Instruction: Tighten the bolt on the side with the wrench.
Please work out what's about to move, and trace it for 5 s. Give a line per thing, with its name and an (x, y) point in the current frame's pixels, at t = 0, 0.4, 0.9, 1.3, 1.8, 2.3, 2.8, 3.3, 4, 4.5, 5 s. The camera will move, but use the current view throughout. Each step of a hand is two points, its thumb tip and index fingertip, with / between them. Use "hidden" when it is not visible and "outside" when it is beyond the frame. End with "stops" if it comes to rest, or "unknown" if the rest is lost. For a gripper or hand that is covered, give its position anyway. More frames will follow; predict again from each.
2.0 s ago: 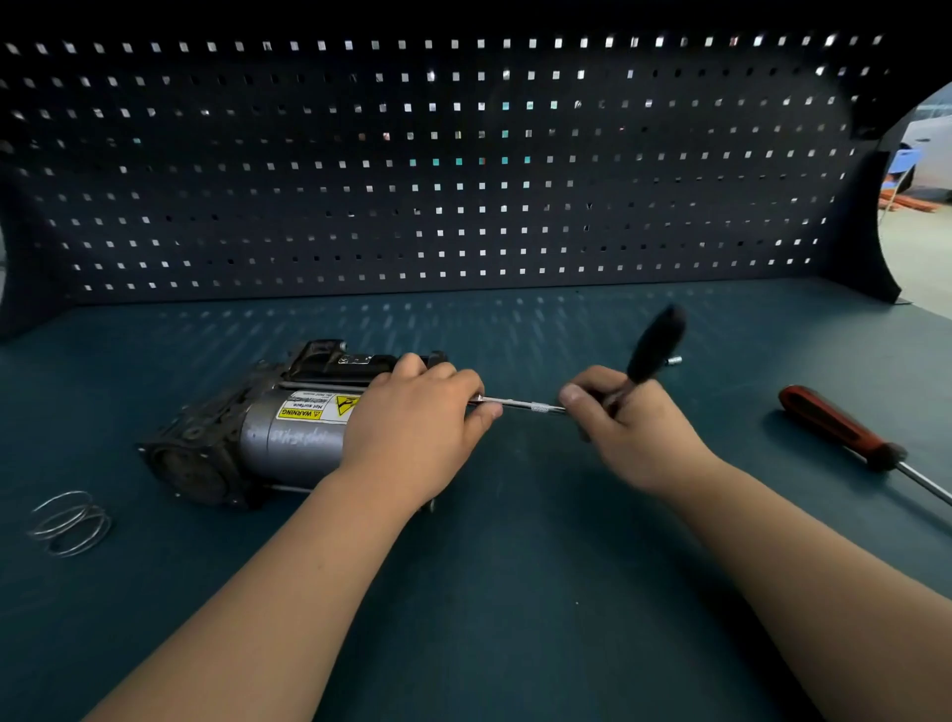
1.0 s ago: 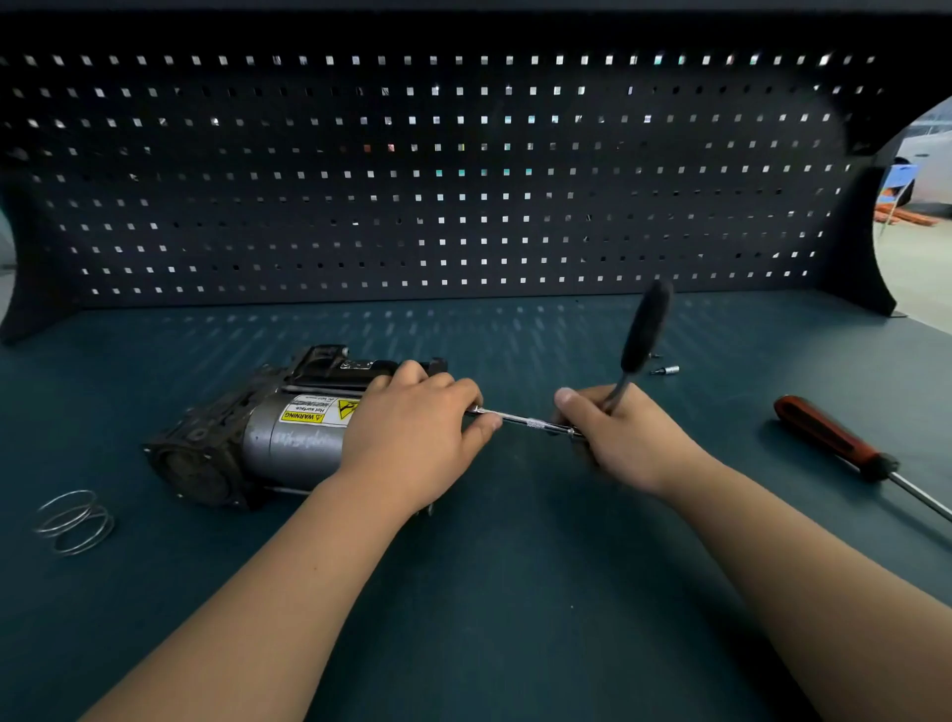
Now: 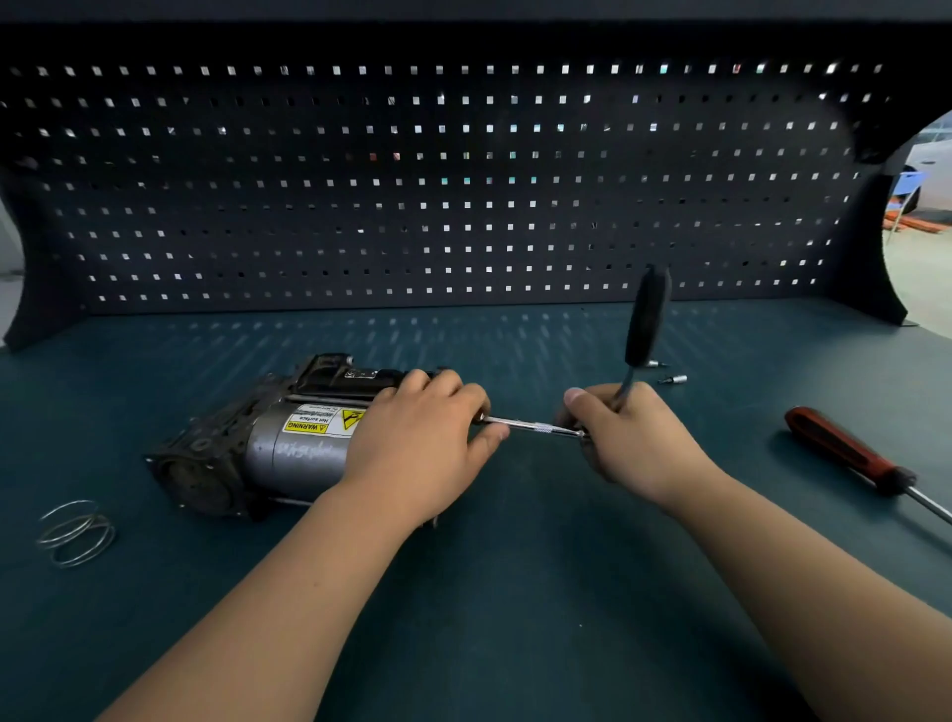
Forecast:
ratchet wrench with black handle and extension bar: (620, 399) (617, 396) (623, 401) (615, 420) (607, 415) (606, 457) (614, 399) (602, 434) (614, 396) (622, 416) (600, 385)
left hand: (505, 419)/(483, 405) (508, 417)/(476, 413) (510, 422)/(482, 406) (489, 439)/(473, 353) (499, 448)/(485, 394) (494, 415)/(471, 412) (499, 437)/(475, 407) (491, 413)/(480, 411) (489, 411)/(477, 407) (491, 429)/(477, 405) (488, 407)/(468, 408)
right hand: (567, 387)/(559, 435) (567, 386)/(558, 440) (563, 386)/(556, 444) (563, 395)/(552, 424) (568, 371)/(542, 422) (557, 438)/(551, 431) (557, 406)/(539, 438) (550, 421)/(540, 428) (569, 380)/(563, 400) (561, 404)/(551, 439) (581, 390)/(573, 395)

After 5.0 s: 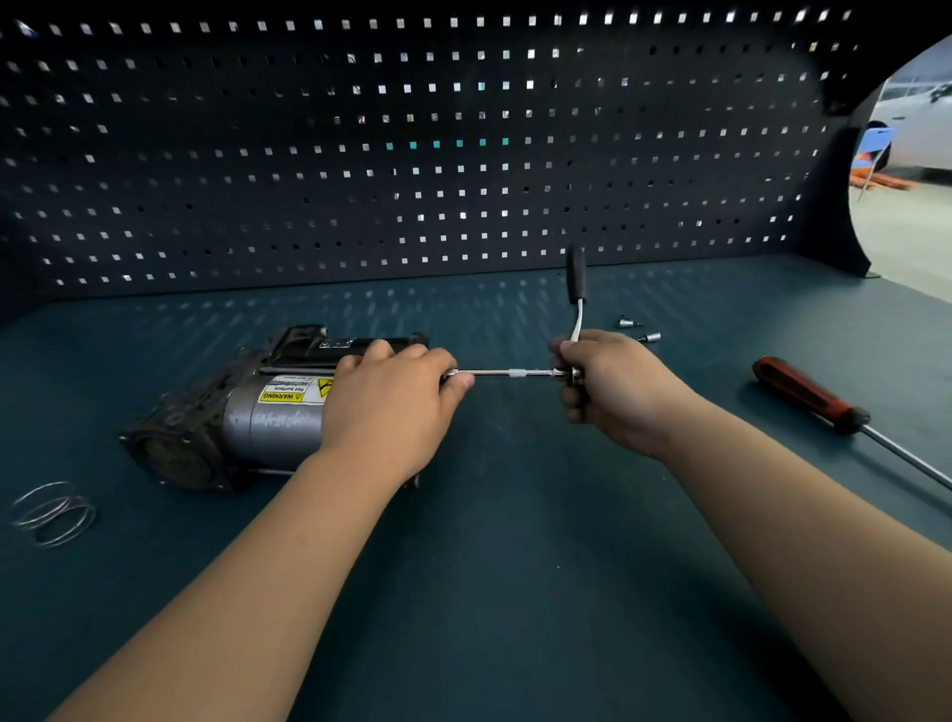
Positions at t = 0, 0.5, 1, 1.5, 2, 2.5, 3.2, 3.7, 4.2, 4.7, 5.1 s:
ratchet wrench with black handle and extension bar: (574, 342) (582, 357) (583, 348) (581, 367) (579, 347) (579, 344) (579, 364) (583, 350) (585, 364) (579, 378) (577, 382)
left hand: (465, 369)/(446, 372) (461, 378)/(451, 362) (462, 368)/(448, 366) (463, 380)/(453, 356) (461, 367)/(452, 367) (458, 380)/(460, 350) (461, 368)/(453, 364) (465, 371)/(451, 368) (457, 379)/(456, 347) (430, 422)/(405, 329) (388, 483)/(378, 337)
right hand: (556, 348)/(548, 354) (564, 369)/(550, 363) (564, 361)/(550, 350) (569, 343)/(563, 386) (564, 359)/(554, 359) (561, 353)/(562, 374) (557, 377)/(548, 353) (566, 350)/(552, 377) (558, 376)/(554, 341) (560, 353)/(549, 384) (563, 399)/(559, 382)

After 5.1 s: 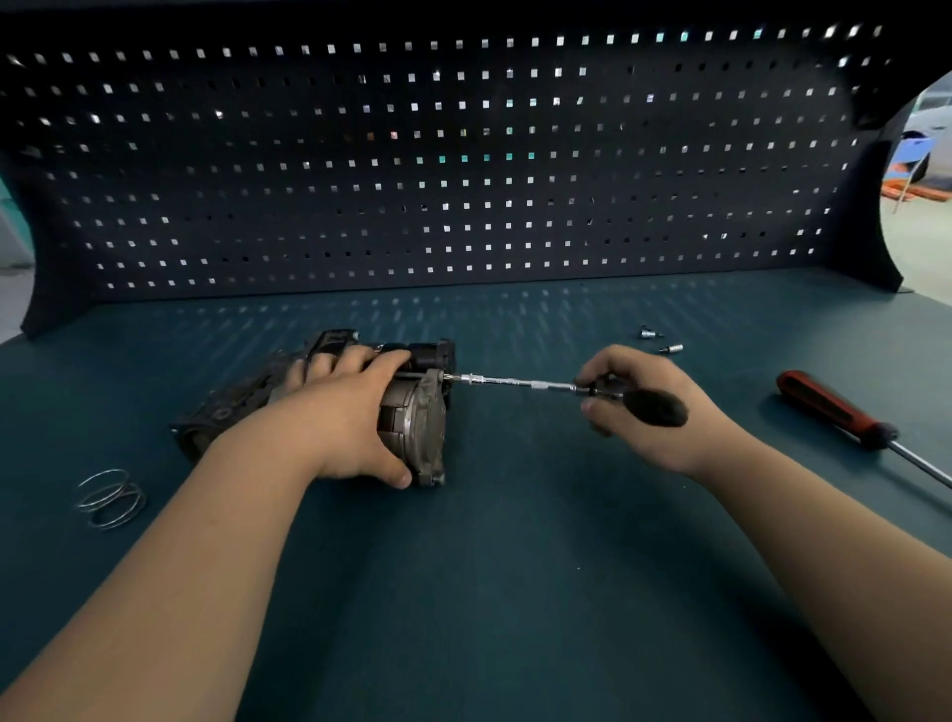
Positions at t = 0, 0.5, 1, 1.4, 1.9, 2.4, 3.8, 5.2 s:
ratchet wrench with black handle and extension bar: (598, 390) (629, 406) (617, 418) (618, 418) (606, 439) (606, 433) (604, 423) (598, 422)
left hand: (414, 481)/(408, 343) (433, 443)/(417, 338) (429, 449)/(414, 332) (442, 436)/(409, 329) (452, 404)/(395, 321) (451, 409)/(405, 321) (581, 444)/(560, 442) (572, 445)/(546, 453)
right hand: (584, 406)/(581, 390) (602, 424)/(581, 422) (583, 435)/(554, 432) (582, 436)/(557, 433) (587, 446)/(561, 437) (579, 440)/(562, 439) (589, 444)/(590, 435) (587, 429)/(597, 449)

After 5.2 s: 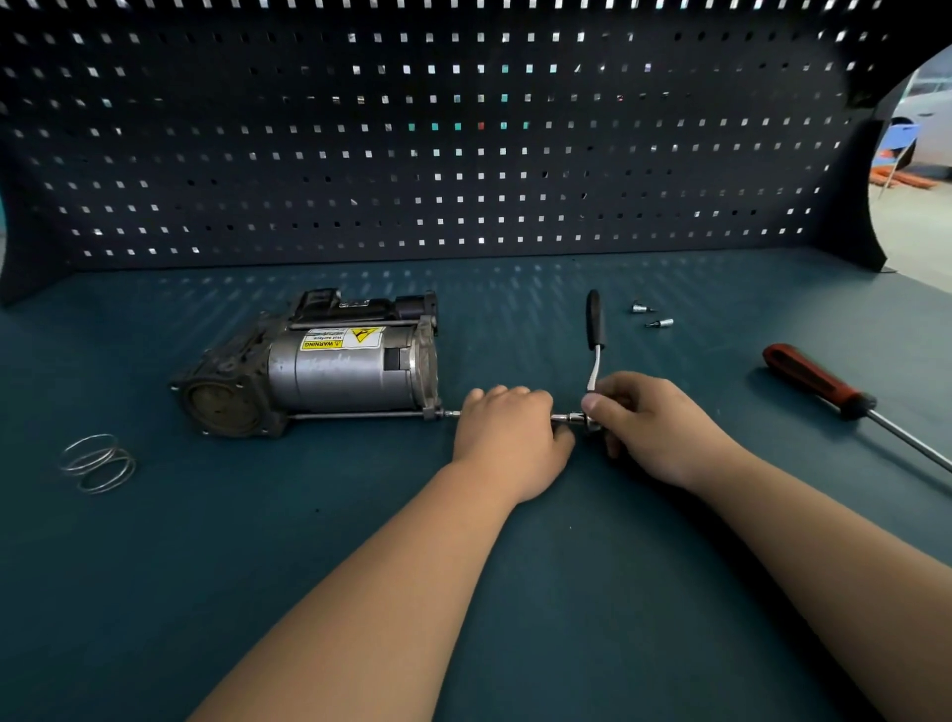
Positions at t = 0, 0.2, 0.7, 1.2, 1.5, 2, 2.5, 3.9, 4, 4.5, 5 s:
ratchet wrench with black handle and extension bar: (591, 390) (595, 423) (590, 397) (601, 443) (589, 404) (591, 388) (585, 393) (591, 396) (597, 402) stops
right hand: (580, 396)/(589, 416) (580, 445)/(589, 419) (583, 381)/(590, 423) (580, 454)/(593, 432) (576, 384)/(586, 414) (577, 406)/(583, 393) (573, 367)/(578, 415) (573, 409)/(579, 407) (574, 428)/(578, 412) (576, 373)/(587, 430) (571, 426)/(576, 409)

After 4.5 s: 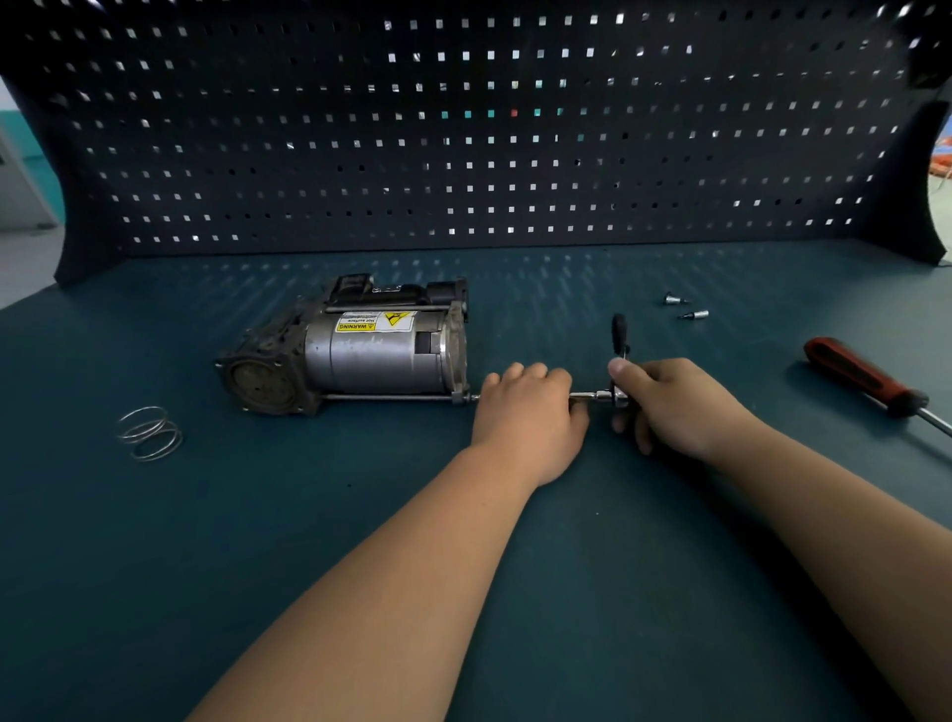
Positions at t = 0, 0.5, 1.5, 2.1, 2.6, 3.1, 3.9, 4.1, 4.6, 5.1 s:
ratchet wrench with black handle and extension bar: (617, 390) (623, 393) (618, 404) (616, 410) (615, 388) (620, 387) (615, 376) (614, 387) (618, 400) (615, 383)
left hand: (580, 393)/(559, 394) (581, 399)/(556, 405) (584, 400)/(558, 406) (579, 397)/(557, 405) (571, 390)/(553, 399) (572, 398)/(552, 409) (573, 390)/(553, 401) (571, 387)/(552, 401) (576, 391)/(552, 402) (568, 398)/(543, 416)
right hand: (606, 362)/(616, 419) (600, 414)/(606, 397) (591, 416)/(594, 401) (600, 430)/(589, 413) (600, 367)/(610, 415) (599, 399)/(593, 394) (595, 377)/(600, 396) (602, 362)/(610, 406) (602, 411)/(593, 392) (604, 387)/(607, 393)

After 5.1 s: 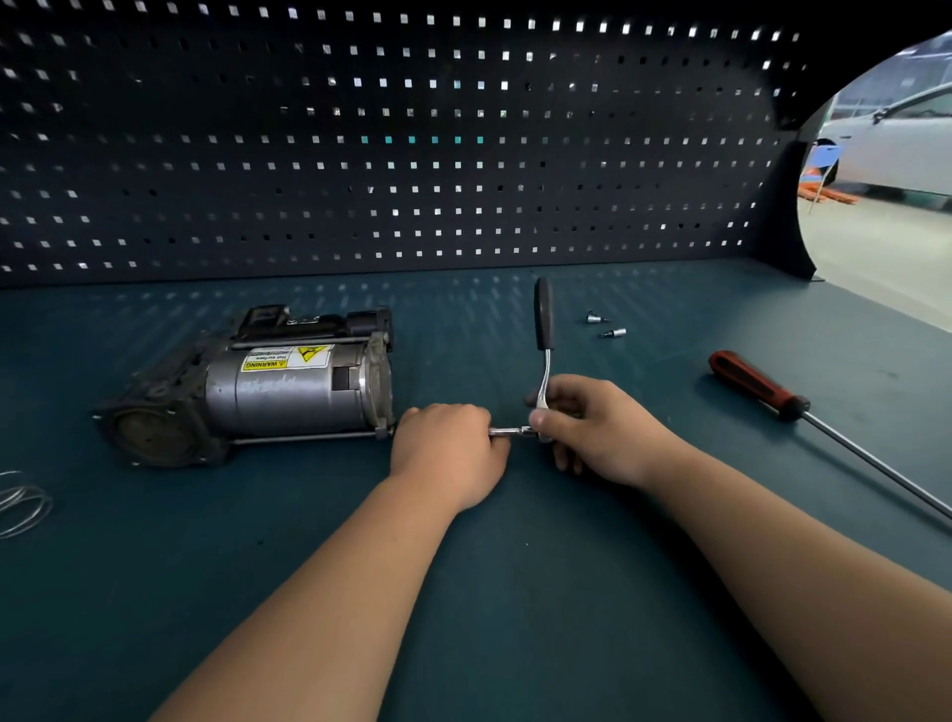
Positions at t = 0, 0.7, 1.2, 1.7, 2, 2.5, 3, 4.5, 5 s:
left hand: (497, 424)/(472, 445) (502, 421)/(478, 443) (508, 424)/(490, 424) (504, 423)/(478, 444) (511, 423)/(489, 430) (510, 429)/(480, 448) (523, 430)/(499, 432) (520, 429)/(497, 434) (516, 424)/(492, 441)
right hand: (530, 412)/(533, 417) (525, 398)/(542, 434) (526, 404)/(534, 422) (526, 432)/(528, 401) (521, 423)/(527, 412) (522, 438)/(531, 413) (522, 394)/(537, 426) (524, 407)/(533, 421) (529, 444)/(527, 422)

